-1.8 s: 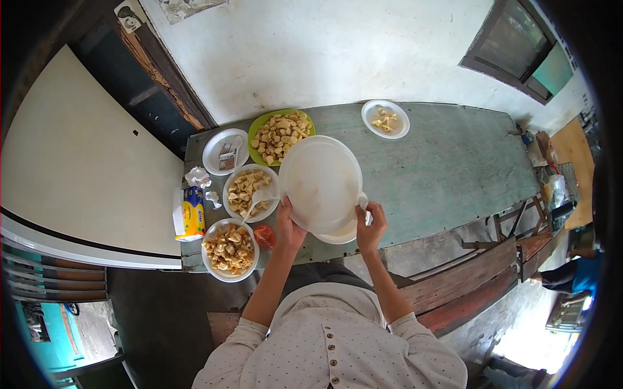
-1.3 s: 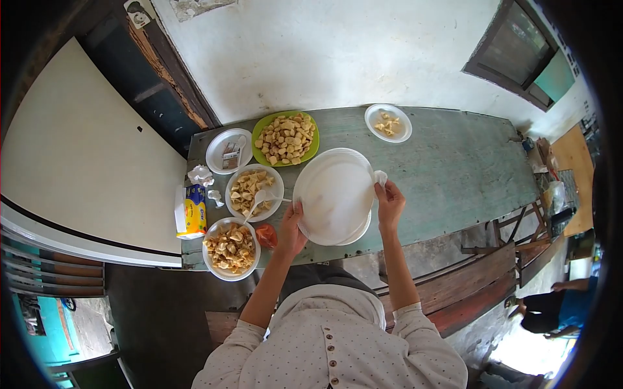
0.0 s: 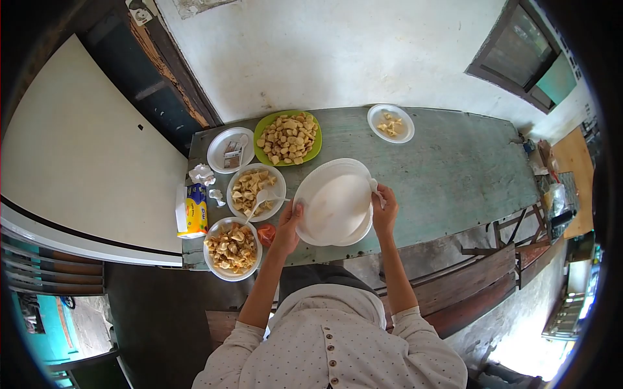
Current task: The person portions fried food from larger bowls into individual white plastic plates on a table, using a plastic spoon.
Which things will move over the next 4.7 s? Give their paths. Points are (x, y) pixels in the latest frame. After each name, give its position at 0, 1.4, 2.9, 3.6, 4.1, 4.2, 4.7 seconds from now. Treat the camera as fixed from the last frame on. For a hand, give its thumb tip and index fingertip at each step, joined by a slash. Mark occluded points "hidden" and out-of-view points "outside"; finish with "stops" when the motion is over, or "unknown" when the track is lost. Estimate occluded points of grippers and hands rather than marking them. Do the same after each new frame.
crumpled white tissue: (376, 189) (320, 216) (333, 227) (373, 181) (324, 200) (318, 206) (371, 185)
left hand: (298, 204)/(307, 194) (294, 201)/(302, 192) (288, 201)/(297, 190) (295, 207)/(302, 195) (312, 210)/(316, 205) (312, 211)/(316, 203) (286, 200)/(294, 188)
right hand: (375, 193)/(375, 186) (334, 221)/(324, 216) (343, 238)/(334, 230) (378, 186)/(376, 180) (336, 209)/(330, 199) (333, 213)/(324, 204) (372, 190)/(371, 182)

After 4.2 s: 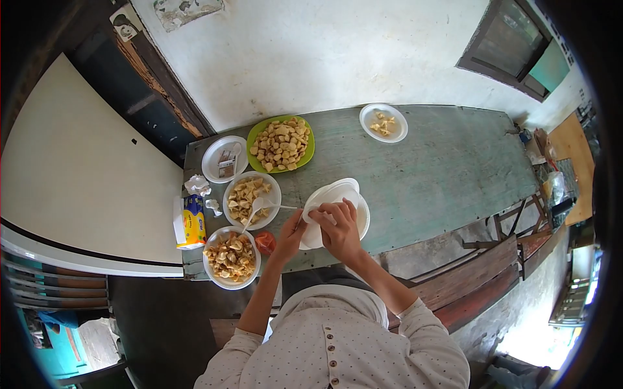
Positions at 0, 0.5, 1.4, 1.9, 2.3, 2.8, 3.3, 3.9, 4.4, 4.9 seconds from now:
white plastic plate: (328, 202) (318, 201) (322, 181) (319, 193) (329, 203) (315, 211) (335, 202) (335, 205) (313, 201) (318, 199)
crumpled white tissue: (311, 214) (364, 189) (314, 231) (384, 187) (382, 186) (333, 225) (311, 207) (303, 208) (337, 197) (299, 224)
left hand: (306, 218)/(310, 210) (278, 209)/(287, 197) (284, 198)/(294, 186) (273, 204)/(281, 195) (285, 210)/(291, 206) (271, 206)/(288, 197) (300, 212)/(306, 201) (296, 213)/(304, 205) (276, 212)/(277, 200) (280, 215)/(284, 202)
right hand: (327, 220)/(317, 212) (365, 194)/(364, 186) (323, 239)/(318, 232) (378, 198)/(377, 192) (382, 196)/(378, 189) (341, 237)/(333, 231) (321, 210)/(316, 199) (311, 222)/(307, 213) (347, 204)/(338, 200) (314, 230)/(304, 226)

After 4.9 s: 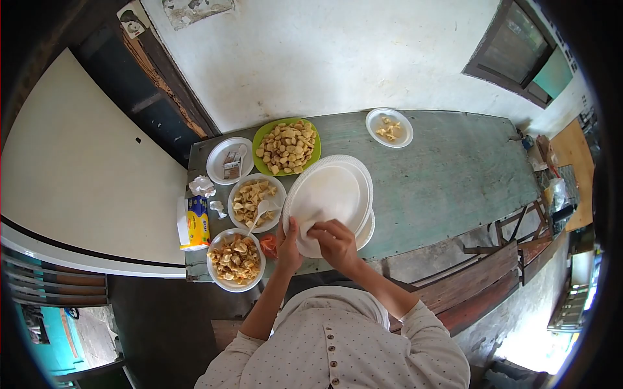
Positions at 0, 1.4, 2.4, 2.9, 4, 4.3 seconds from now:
white plastic plate: (327, 204) (328, 192) (338, 157) (326, 173) (338, 221) (340, 231)
crumpled white tissue: (309, 229) (353, 176) (341, 198) (353, 180) (348, 221) (349, 214)
left hand: (289, 219)/(293, 206) (295, 200)/(296, 186) (309, 167)/(311, 147) (302, 184)/(298, 167) (302, 226)/(309, 215) (314, 236)/(319, 223)
right hand: (323, 235)/(313, 231) (362, 181)/(357, 179) (337, 194)/(336, 191) (351, 180)/(350, 174) (346, 221)/(343, 214) (345, 206)/(342, 200)

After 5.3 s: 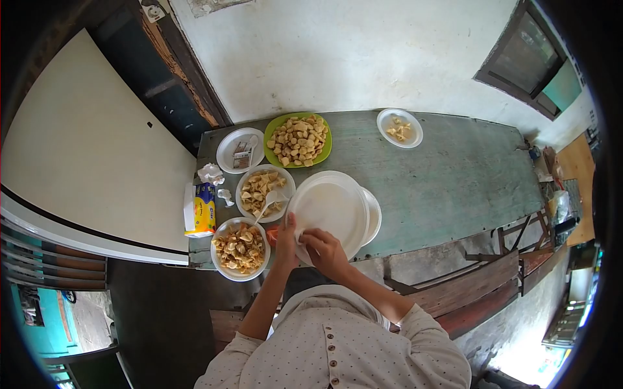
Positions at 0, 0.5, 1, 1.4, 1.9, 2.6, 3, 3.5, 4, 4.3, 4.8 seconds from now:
white plastic plate: (327, 216) (334, 215) (336, 212) (328, 202) (321, 189) (303, 184) (304, 190) (292, 191) (303, 190) (309, 190) (341, 209)
crumpled white tissue: (300, 238) (358, 185) (305, 228) (348, 210) (325, 228) (330, 233) (311, 240) (309, 261) (326, 234) (351, 217) (385, 177)
left hand: (291, 214)/(299, 206) (296, 209)/(308, 198) (300, 209)/(308, 200) (294, 210)/(294, 195) (293, 200)/(295, 189) (270, 205)/(268, 196) (271, 209)/(273, 201) (262, 213)/(259, 207) (269, 211)/(268, 202) (272, 209)/(276, 197) (305, 216)/(311, 205)
right hand: (309, 244)/(304, 238) (362, 190)/(359, 184) (319, 237)/(312, 231) (357, 215)/(353, 211) (331, 235)/(327, 227) (337, 236)/(333, 228) (320, 247)/(314, 242) (320, 269)/(313, 265) (335, 242)/(329, 235) (357, 224)/(352, 218) (387, 186)/(386, 177)

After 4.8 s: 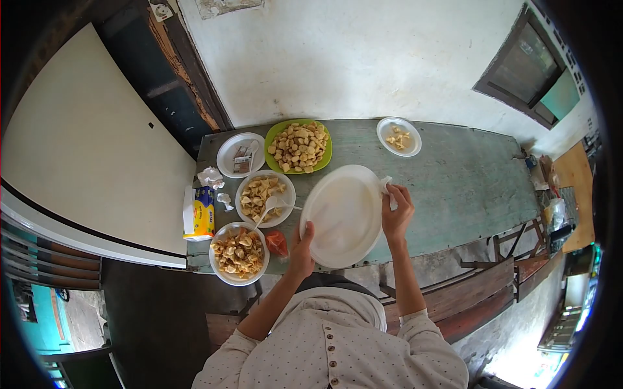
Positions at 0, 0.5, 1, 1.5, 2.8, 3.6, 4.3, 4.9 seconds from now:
white plastic plate: (343, 216) (354, 224) (354, 228) (353, 225) (347, 222) (351, 203) (287, 200) (289, 200)
crumpled white tissue: (386, 186) (341, 213) (380, 204) (374, 199) (387, 181) (371, 227) (399, 213) (363, 153)
stack of white plastic plates: (366, 219) (366, 219) (366, 219) (366, 219) (366, 219) (366, 219) (366, 219) (354, 209)
left hand: (308, 222)/(313, 211) (327, 231)/(326, 213) (335, 232)/(335, 218) (326, 224)/(331, 215) (322, 231)/(322, 214) (321, 224)/(321, 208) (269, 213)/(257, 212) (273, 210)/(259, 209)
right hand: (388, 194)/(387, 186) (336, 225)/(333, 218) (366, 207)/(365, 202) (359, 202)/(359, 196) (370, 195)/(369, 187) (339, 241)/(339, 235) (376, 231)/(378, 226) (380, 222)/(384, 216)

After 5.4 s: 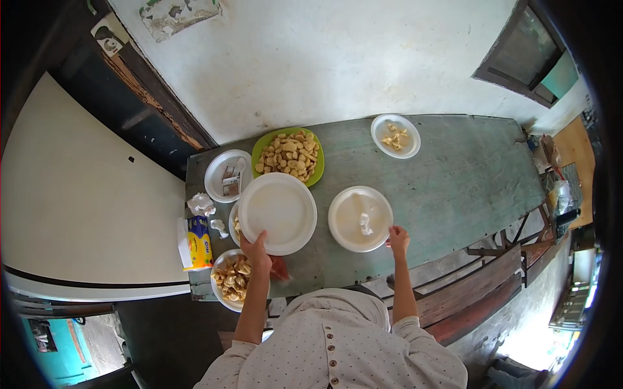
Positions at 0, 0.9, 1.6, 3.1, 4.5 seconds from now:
white plastic plate: (277, 213) (331, 250) (328, 266) (320, 260) (320, 260)
stack of white plastic plates: (360, 219) (346, 198) stops
small bag of red sauce: (278, 268) (278, 268) (278, 268) (271, 278) (317, 253)
left hand: (265, 230)/(250, 222) (311, 256)/(302, 241) (263, 266)/(258, 261) (276, 281)/(273, 278) (287, 275)/(286, 277)
right hand: (390, 227)/(391, 227) (355, 247)/(356, 244) (349, 268)/(352, 265) (313, 261)/(306, 253) (314, 242)/(320, 238)

